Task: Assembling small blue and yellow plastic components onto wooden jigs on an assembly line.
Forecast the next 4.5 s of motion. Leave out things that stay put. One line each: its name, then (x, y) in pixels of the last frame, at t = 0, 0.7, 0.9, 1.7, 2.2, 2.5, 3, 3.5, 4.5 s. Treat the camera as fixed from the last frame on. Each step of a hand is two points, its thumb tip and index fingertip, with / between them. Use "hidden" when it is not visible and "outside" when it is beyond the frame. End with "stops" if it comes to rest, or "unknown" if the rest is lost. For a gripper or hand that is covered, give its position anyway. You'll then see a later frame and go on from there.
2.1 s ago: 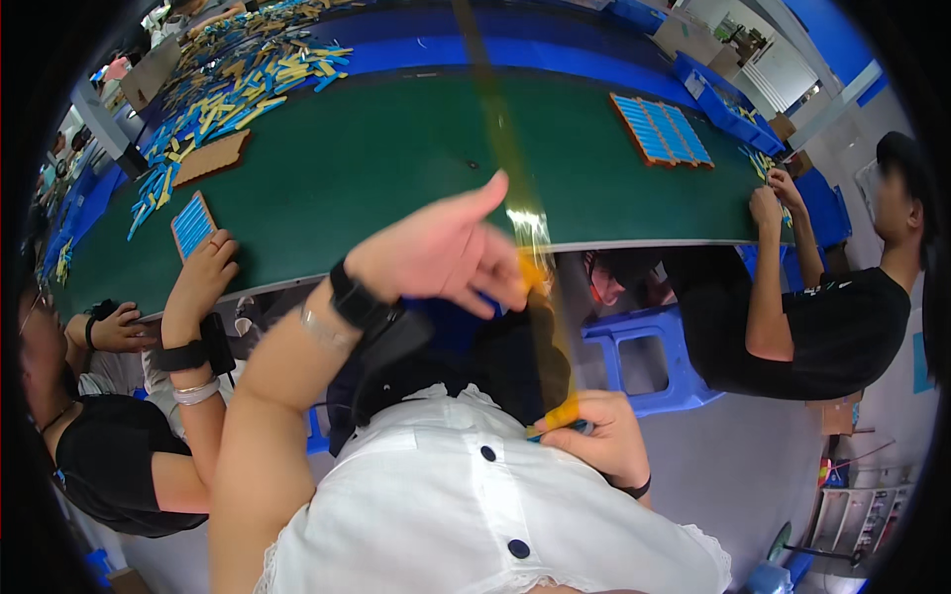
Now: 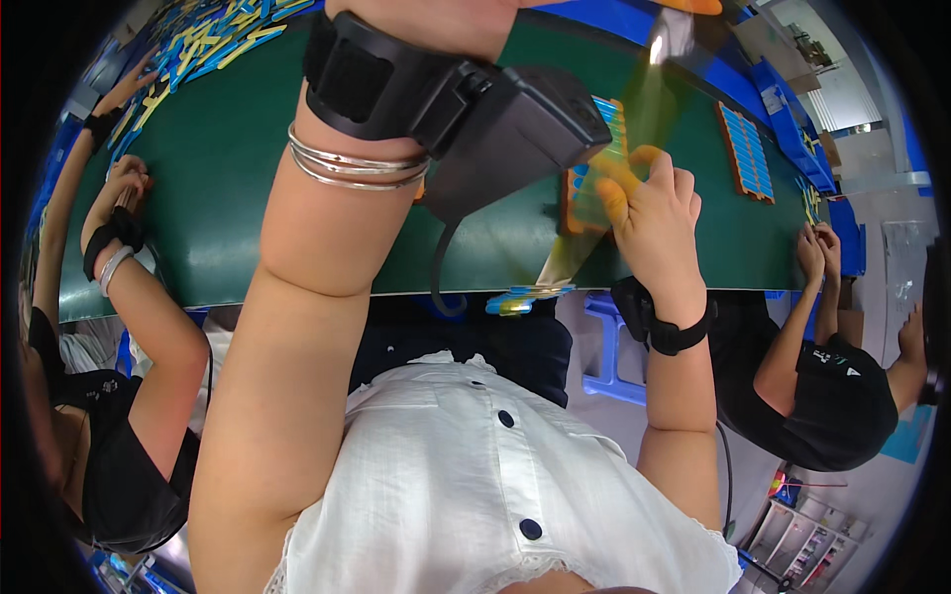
amber tape strip with blue pieces: hidden hidden hidden hidden (540, 191) (539, 195) (538, 195) (535, 194) (514, 203)
orange wooden slotted jig: (594, 166) (491, 222) stops
right hand: (599, 184)/(604, 165) (517, 152)/(535, 124) (490, 173)/(501, 145) (496, 302)/(517, 270) (493, 299)/(490, 280) (494, 300)/(489, 276) (500, 294)/(487, 276) (500, 295)/(487, 274) (500, 280)/(498, 272)

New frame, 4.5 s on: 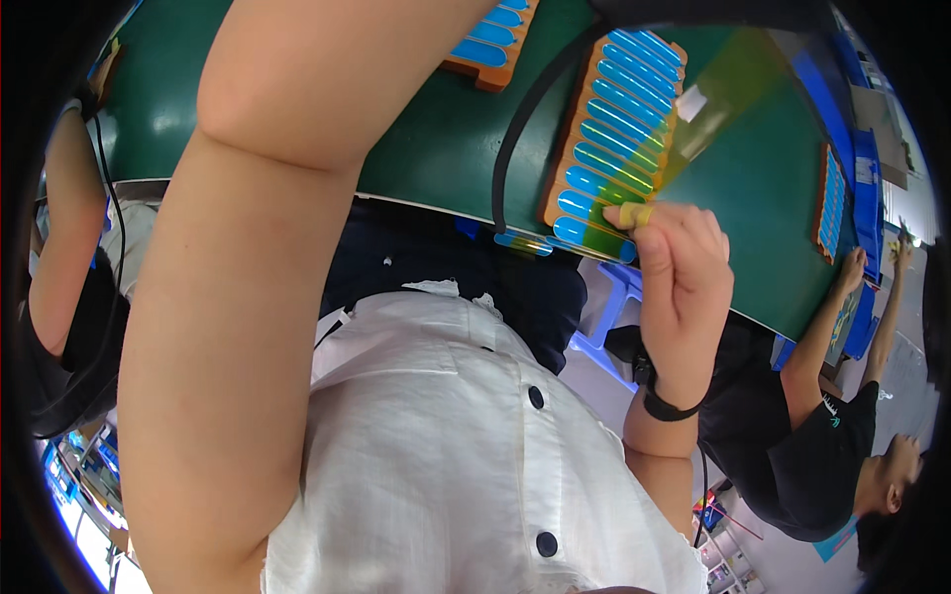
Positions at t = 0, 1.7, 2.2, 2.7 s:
amber tape strip with blue pieces: (695, 126) hidden hidden (302, 175)
orange wooden slotted jig: (618, 137) (770, 221) (838, 335) (838, 335)
orange wooden slotted jig: (495, 39) (495, 39) (464, 53) (534, 128)
right hand: (625, 232)/(621, 216) (758, 203)/(768, 151) outside outside

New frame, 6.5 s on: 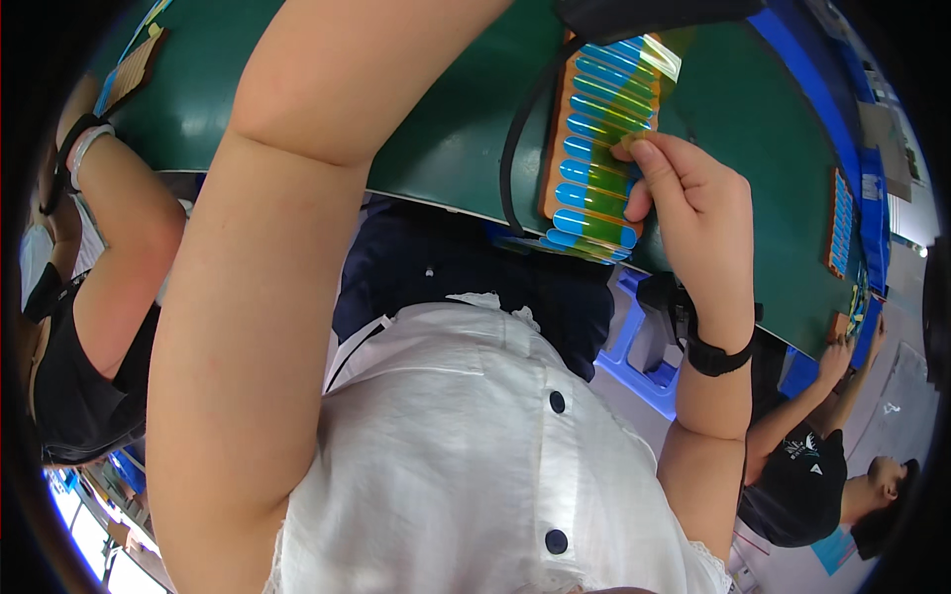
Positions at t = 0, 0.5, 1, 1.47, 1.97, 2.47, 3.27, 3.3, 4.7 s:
amber tape strip with blue pieces: (617, 134) (615, 88) (868, 118) hidden (822, 516) hidden hidden hidden hidden
orange wooden slotted jig: (597, 141) (597, 141) (611, 102) outside outside outside hidden hidden hidden
orange wooden slotted jig: (837, 223) (837, 223) (837, 223) (837, 223) (837, 223) (837, 223) (853, 204) (852, 204) (825, 193)
right hand: (642, 147)/(622, 157) (641, 13)/(624, 39) (668, 105)/(662, 53) unknown

